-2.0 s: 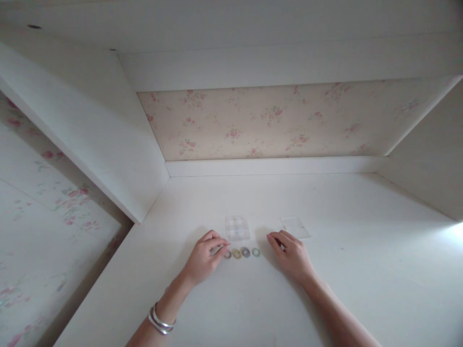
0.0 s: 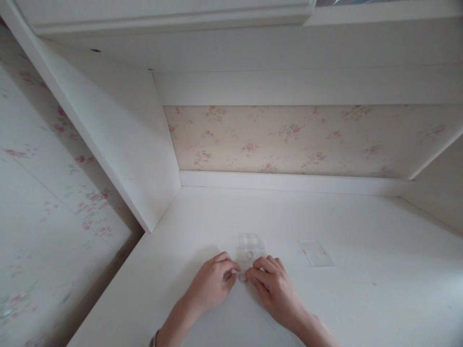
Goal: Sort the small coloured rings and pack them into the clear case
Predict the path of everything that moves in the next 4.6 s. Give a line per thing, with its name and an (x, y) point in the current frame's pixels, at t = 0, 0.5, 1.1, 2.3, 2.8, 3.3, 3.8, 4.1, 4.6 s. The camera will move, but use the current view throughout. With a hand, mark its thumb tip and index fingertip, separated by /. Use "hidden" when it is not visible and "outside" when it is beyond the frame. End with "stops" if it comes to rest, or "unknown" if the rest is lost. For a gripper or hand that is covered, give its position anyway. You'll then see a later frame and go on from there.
pink ring: (242, 277) (245, 278) (243, 259) hidden hidden hidden hidden hidden hidden
dusky pink ring: hidden hidden (244, 278) (243, 281) (243, 278) (247, 258) (251, 255) stops
left hand: (236, 273)/(243, 275) (243, 281)/(247, 288) (245, 257)/(247, 261) (242, 283)/(245, 283) (241, 279)/(244, 285) (247, 258)/(248, 261) (248, 253)/(251, 255) (245, 264)/(249, 267) (254, 284)/(257, 287)
right hand: (253, 276)/(246, 281) (257, 256)/(252, 257) (256, 280)/(250, 280) (257, 268)/(253, 267) (262, 256)/(257, 255) (246, 284)/(244, 287) (248, 287)/(247, 292) (261, 271)/(257, 273) (254, 254)/(250, 254)

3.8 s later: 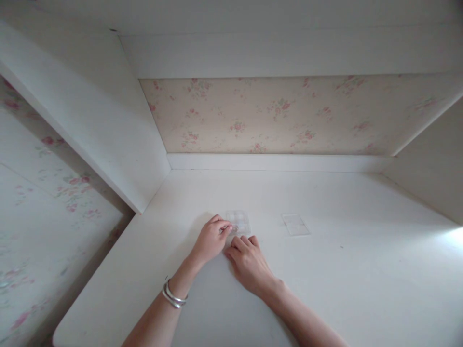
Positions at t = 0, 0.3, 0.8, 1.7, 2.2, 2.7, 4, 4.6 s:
yellow ring: (237, 247) (237, 247) (235, 243) (232, 237) (234, 215) stops
yellow ring: hidden hidden hidden (238, 247) (238, 247) (238, 247) (233, 237) (234, 216)
left hand: (230, 226)/(234, 228) (228, 236)/(232, 238) (236, 251)/(238, 254) (236, 239)/(237, 240) (234, 213)/(235, 213) (229, 234)/(232, 233) (233, 238)/(236, 239) (233, 216)/(235, 216)
right hand: (230, 254)/(229, 258) (242, 240)/(239, 243) (237, 227)/(234, 228) (246, 242)/(242, 243) (242, 251)/(239, 253) (242, 248)/(240, 251) (247, 245)/(243, 245) (241, 252)/(241, 256)

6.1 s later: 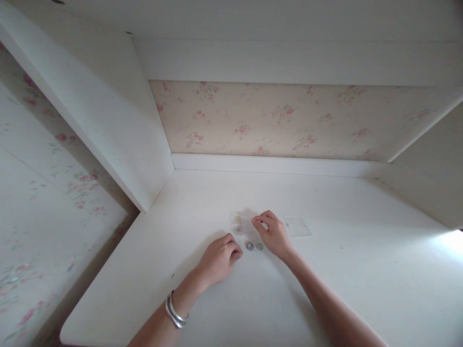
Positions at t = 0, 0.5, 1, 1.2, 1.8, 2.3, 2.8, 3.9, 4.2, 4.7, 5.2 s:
yellow ring: (241, 252) (237, 220) (239, 218) (239, 222) stops
purple ring: (250, 245) (250, 245) (250, 245) (250, 245) (253, 246) (252, 247) (250, 227) (249, 232) stops
left hand: (240, 252)/(241, 256) (238, 222)/(238, 224) (237, 214)/(237, 216) (235, 219)/(235, 220) (253, 249)/(255, 252) (251, 249)/(254, 252) (250, 233)/(253, 232) (239, 236)/(244, 234) (238, 240)/(243, 236) (251, 252)/(255, 254) (251, 246)/(253, 250)
right hand: (255, 221)/(251, 223) (256, 251)/(253, 250) (256, 249)/(252, 251) (257, 248)/(254, 252) (257, 230)/(254, 230) (258, 227)/(254, 227) (266, 233)/(258, 230) (259, 240)/(255, 240) (256, 236)/(252, 234) (264, 235)/(260, 234) (264, 242)/(259, 243)

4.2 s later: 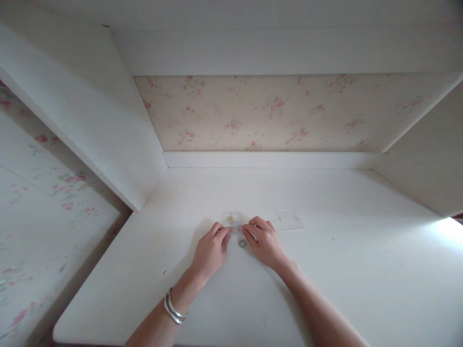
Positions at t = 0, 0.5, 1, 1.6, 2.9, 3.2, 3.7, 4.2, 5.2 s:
blue-grey ring: (242, 244) (244, 243) (243, 243) (240, 228) stops
green ring: (252, 240) (252, 240) hidden hidden hidden hidden (252, 241) (253, 243) (233, 221)
left hand: (228, 236)/(234, 231) (242, 246)/(245, 248) (241, 241)/(243, 244) (239, 230)/(242, 230) (242, 228)/(243, 230) (238, 229)/(240, 230) (252, 246)/(255, 244) (249, 246)/(252, 250) (231, 220)/(233, 219)
right hand: (246, 230)/(242, 229) (255, 229)/(250, 229) (254, 236)/(249, 237) (248, 246)/(244, 249) (256, 242)/(252, 245) (256, 241)/(254, 247) (247, 216)/(244, 218) (256, 215)/(254, 215) (257, 242)/(254, 249)

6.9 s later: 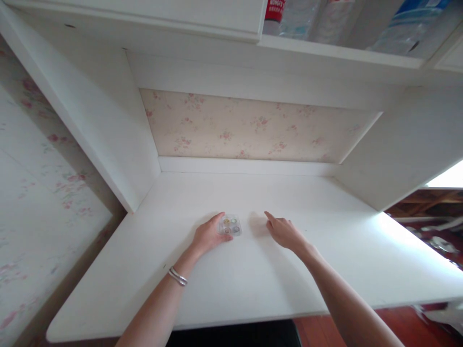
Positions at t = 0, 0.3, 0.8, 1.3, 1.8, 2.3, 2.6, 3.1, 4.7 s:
clear compartment case: (230, 226) (231, 228) (231, 229) (230, 230) (230, 229) (231, 231) (233, 231) (233, 231) (246, 232)
clear flat lid: (267, 222) (254, 217) (233, 225) (232, 227) (232, 226) (233, 227) (233, 228) (234, 228) (248, 225)
dusky pink ring: (227, 230) hidden hidden hidden hidden hidden hidden hidden (246, 230)
yellow ring: (226, 223) (227, 225) hidden hidden hidden hidden hidden hidden (244, 223)
blue-grey ring: (236, 229) (236, 233) hidden hidden hidden hidden hidden hidden (255, 232)
left hand: (230, 239)/(225, 214) (232, 243)/(225, 215) (233, 244)/(225, 216) (233, 244)/(226, 218) (233, 242)/(226, 215) (233, 245)/(228, 218) (231, 243)/(228, 219) (230, 243)/(228, 218) (239, 247)/(235, 219)
right hand: (271, 224)/(266, 213) (261, 212)/(256, 209) (242, 221)/(239, 221) (242, 225)/(239, 224) (243, 224)/(239, 219) (241, 227)/(242, 219) (230, 238)/(243, 219) (229, 238)/(241, 219) (257, 237)/(249, 219)

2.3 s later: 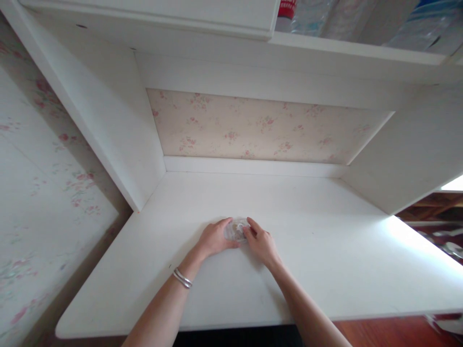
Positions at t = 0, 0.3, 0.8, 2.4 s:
clear compartment case: (236, 231) (238, 231) (238, 232) (254, 229)
clear flat lid: (238, 227) (239, 228) (239, 229) (255, 224)
right hand: (246, 228)/(247, 219) (236, 239)/(248, 220) (235, 239)/(246, 220) (263, 238)/(255, 220)

